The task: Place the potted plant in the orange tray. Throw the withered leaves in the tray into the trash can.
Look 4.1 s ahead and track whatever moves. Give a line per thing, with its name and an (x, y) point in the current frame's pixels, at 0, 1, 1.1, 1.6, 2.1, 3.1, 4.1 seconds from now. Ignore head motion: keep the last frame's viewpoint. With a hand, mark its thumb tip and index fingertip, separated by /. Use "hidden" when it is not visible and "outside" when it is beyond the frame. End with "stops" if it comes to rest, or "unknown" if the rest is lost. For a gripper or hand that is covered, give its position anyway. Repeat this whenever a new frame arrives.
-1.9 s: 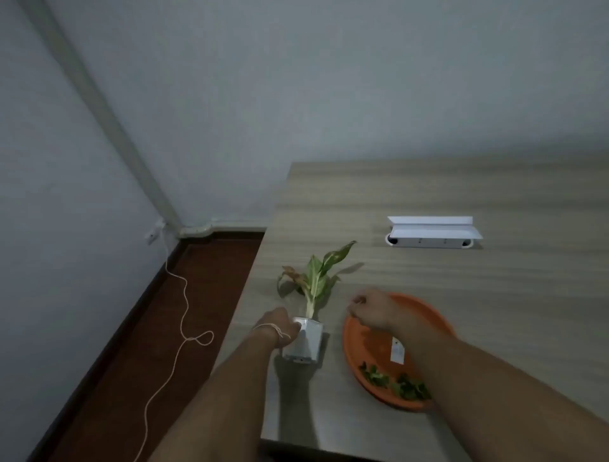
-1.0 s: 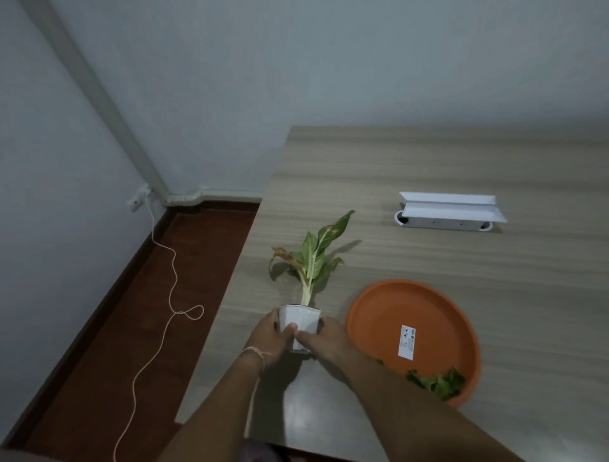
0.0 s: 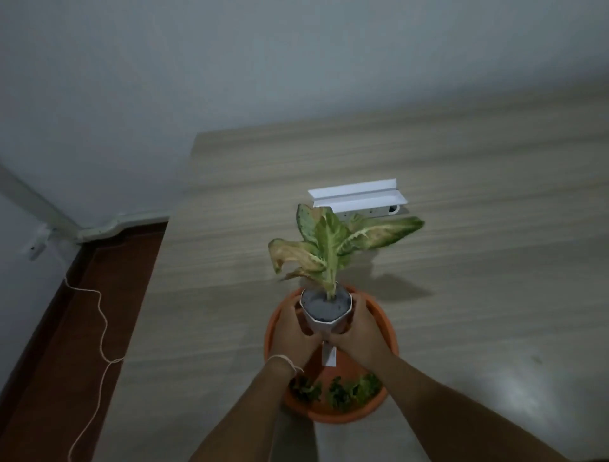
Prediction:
bunch of withered leaves: (306, 390) (315, 392) (313, 395) (317, 394) (312, 373) (270, 372) outside
bunch of withered leaves: (339, 393) (334, 388) (333, 393) (327, 394) (336, 365) (309, 369) outside
left hand: (331, 322)/(318, 291) (313, 392)/(304, 372) (318, 394)/(313, 370) (319, 394)/(313, 390) (305, 370)/(316, 367) (263, 375)/(267, 372) outside
right hand: (317, 330)/(337, 295) (327, 393)/(328, 361) (328, 400)/(329, 378) (325, 390)/(322, 388) (337, 367)/(329, 370) (309, 354)/(297, 351) outside

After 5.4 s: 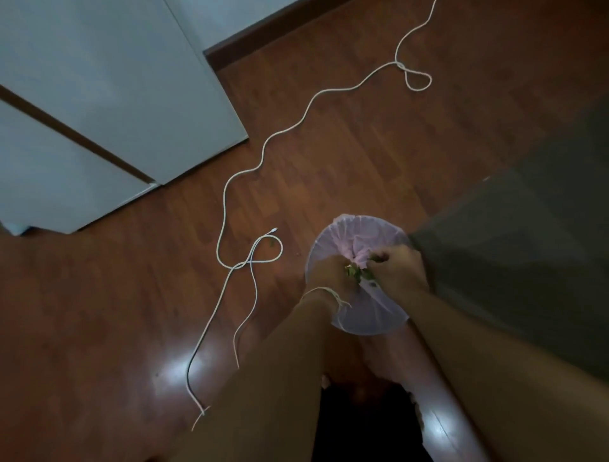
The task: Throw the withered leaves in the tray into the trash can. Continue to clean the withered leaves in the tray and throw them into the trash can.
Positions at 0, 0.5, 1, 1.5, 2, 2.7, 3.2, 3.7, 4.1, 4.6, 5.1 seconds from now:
bunch of withered leaves: (352, 271) (352, 269) (377, 269) hidden hidden hidden hidden hidden hidden hidden hidden
bunch of withered leaves: (366, 273) (361, 267) (381, 272) hidden hidden hidden hidden hidden hidden hidden hidden
left hand: (358, 278)/(351, 277) (355, 275)/(353, 263) (378, 191)/(366, 157) unknown
right hand: (374, 262)/(375, 274) (371, 262)/(373, 267) (416, 211)/(417, 181) unknown

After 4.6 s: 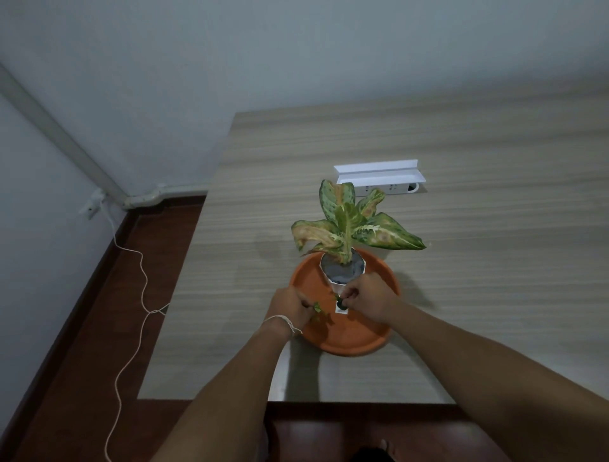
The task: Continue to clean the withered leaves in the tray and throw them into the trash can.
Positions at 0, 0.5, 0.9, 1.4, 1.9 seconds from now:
bunch of green leaf scraps: (318, 310) (235, 327) (80, 440) outside outside
bunch of dark leaf scraps: (340, 301) (263, 313) (120, 391) outside outside
left hand: (313, 309)/(313, 307) (233, 327)/(234, 325) (86, 438)/(91, 434) outside outside
right hand: (349, 302)/(345, 303) (272, 311)/(269, 312) (133, 382)/(133, 383) outside (149, 455)/outside

